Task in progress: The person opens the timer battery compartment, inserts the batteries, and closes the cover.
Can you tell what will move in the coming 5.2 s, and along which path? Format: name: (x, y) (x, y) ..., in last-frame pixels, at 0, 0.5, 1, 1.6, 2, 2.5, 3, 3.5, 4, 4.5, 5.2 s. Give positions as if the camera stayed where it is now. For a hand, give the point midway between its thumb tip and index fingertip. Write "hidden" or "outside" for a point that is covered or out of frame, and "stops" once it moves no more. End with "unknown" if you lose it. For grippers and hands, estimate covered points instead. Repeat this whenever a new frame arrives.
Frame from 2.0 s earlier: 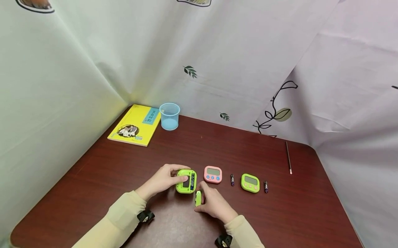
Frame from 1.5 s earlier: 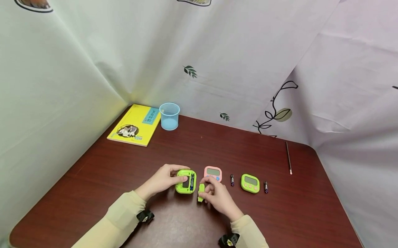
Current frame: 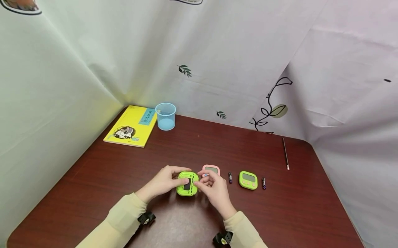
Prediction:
right hand: (192, 181) (191, 182) (192, 186) (193, 188) (195, 186) (196, 184) (193, 186) (190, 192) (190, 191) (192, 183) (192, 183)

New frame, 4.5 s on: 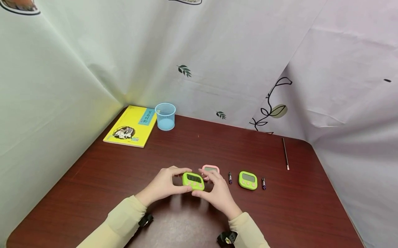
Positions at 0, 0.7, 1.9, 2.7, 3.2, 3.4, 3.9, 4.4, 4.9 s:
green digital timer: (193, 181) (190, 179) (183, 169) (181, 169) (181, 167) (180, 167) (180, 167) (185, 167) (180, 166)
left hand: (188, 182) (184, 181) (174, 169) (173, 174) (172, 171) (172, 171) (173, 168) (188, 169) (200, 174)
right hand: (192, 184) (192, 183) (185, 173) (182, 172) (183, 169) (183, 170) (186, 168) (198, 173) (209, 177)

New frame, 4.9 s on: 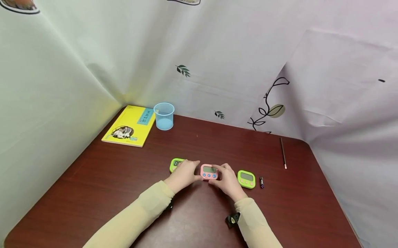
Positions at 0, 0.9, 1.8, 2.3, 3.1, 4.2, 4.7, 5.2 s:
left hand: (199, 173) (204, 171) stops
right hand: (207, 176) (212, 175) (213, 172) (218, 169) (217, 172) (214, 174) (210, 178) (207, 183)

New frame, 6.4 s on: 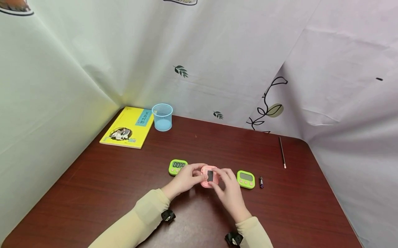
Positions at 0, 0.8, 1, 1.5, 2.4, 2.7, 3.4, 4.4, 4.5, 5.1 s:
pink battery cover: hidden (217, 179) (217, 180) (217, 181) (218, 181) (219, 180) (219, 182) (217, 190) (216, 192) (215, 207)
right hand: (207, 179) (212, 181) (212, 183) (213, 185) (214, 183) (214, 181) (216, 179) (215, 187) (215, 188) (213, 204)

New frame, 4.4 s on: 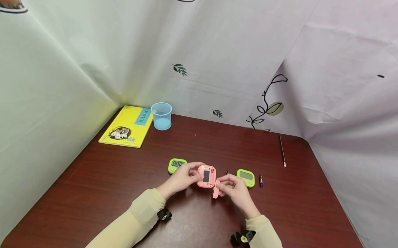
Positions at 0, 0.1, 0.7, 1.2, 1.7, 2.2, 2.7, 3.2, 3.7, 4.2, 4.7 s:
pink battery cover: (216, 189) (216, 191) (215, 207) stops
right hand: (214, 186) (214, 187) (212, 203) (212, 205) (213, 203) (220, 190) (227, 179) (225, 178) (225, 180) (223, 182) (220, 182)

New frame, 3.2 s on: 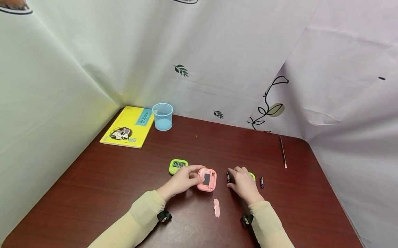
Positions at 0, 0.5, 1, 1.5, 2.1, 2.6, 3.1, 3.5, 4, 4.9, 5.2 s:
small black battery: (228, 177) (229, 177) (227, 178) (224, 180) (219, 182) (214, 184) (212, 185) (213, 182) (215, 184) stops
right hand: (226, 179) (226, 181) (224, 183) (221, 183) (215, 186) (211, 189) (209, 190) (211, 184) (211, 187) stops

